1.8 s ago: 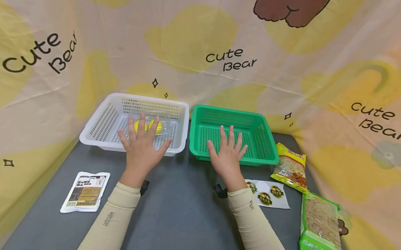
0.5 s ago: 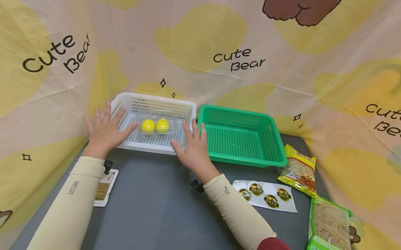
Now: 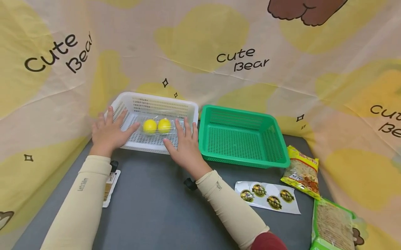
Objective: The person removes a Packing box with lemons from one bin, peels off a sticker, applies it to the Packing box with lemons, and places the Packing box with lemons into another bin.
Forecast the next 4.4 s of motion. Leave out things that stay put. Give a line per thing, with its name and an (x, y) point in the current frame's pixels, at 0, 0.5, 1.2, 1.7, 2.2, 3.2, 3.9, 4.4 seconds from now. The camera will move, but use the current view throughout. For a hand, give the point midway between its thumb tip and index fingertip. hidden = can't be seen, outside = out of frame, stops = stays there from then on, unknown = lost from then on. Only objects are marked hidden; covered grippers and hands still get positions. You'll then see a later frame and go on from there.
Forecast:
clear plastic box with two lemons: (159, 125) (159, 125) (159, 125) (159, 125) (159, 124) (159, 122) (159, 119) (161, 110)
right hand: (167, 130) (164, 121) (167, 115) (166, 118) (166, 117) (171, 115) (173, 113) (175, 108)

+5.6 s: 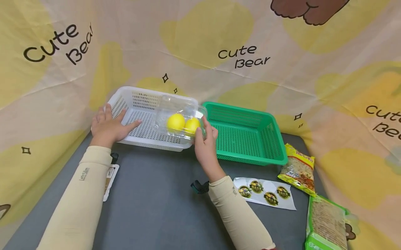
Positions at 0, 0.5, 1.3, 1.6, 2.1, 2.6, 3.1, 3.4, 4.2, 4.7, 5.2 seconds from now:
clear plastic box with two lemons: (180, 119) (195, 137) (198, 163) (197, 170) (194, 175) stops
right hand: (198, 121) (215, 142) (220, 169) (217, 176) (212, 179) (211, 179) (211, 179) (210, 179) (207, 179) stops

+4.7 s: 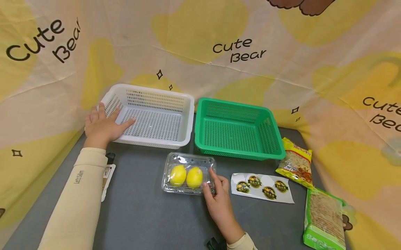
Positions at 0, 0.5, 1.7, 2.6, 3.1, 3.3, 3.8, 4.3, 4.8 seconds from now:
left hand: (122, 113) (122, 112) (121, 112) (136, 113) (254, 203) (262, 222) (246, 211) stops
right hand: (205, 177) (205, 177) (257, 186) (256, 191) (256, 188) (256, 188) (257, 185) (256, 182) (257, 182)

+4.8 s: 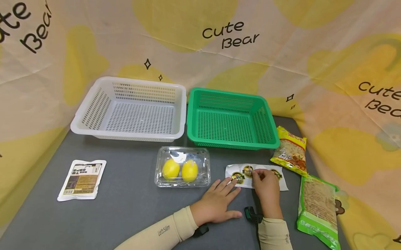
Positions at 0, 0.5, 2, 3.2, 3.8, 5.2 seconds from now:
round black and yellow sticker: (249, 171) (250, 171) (252, 172) (260, 172) (257, 173) (248, 163)
right hand: (252, 173) (255, 172) (259, 174) (268, 172) (264, 173) (254, 165)

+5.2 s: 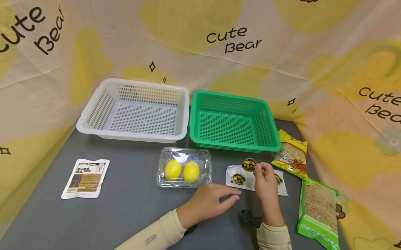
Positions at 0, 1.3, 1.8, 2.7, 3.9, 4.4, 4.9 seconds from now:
round black and yellow sticker: (249, 165) (190, 158) (188, 163) stops
left hand: (237, 196) (181, 161) (179, 164) (177, 164) (176, 157) stops
right hand: (256, 167) (194, 159) (194, 160) (189, 164) stops

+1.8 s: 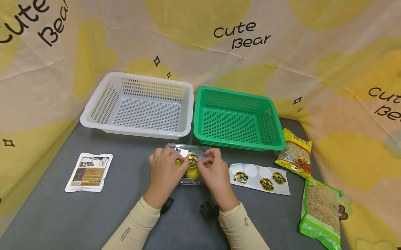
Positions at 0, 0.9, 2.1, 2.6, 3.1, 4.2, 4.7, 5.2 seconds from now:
left hand: (182, 161) (181, 161) (180, 154) stops
right hand: (198, 158) (193, 162) (194, 162) (194, 162) (194, 162) (194, 166) stops

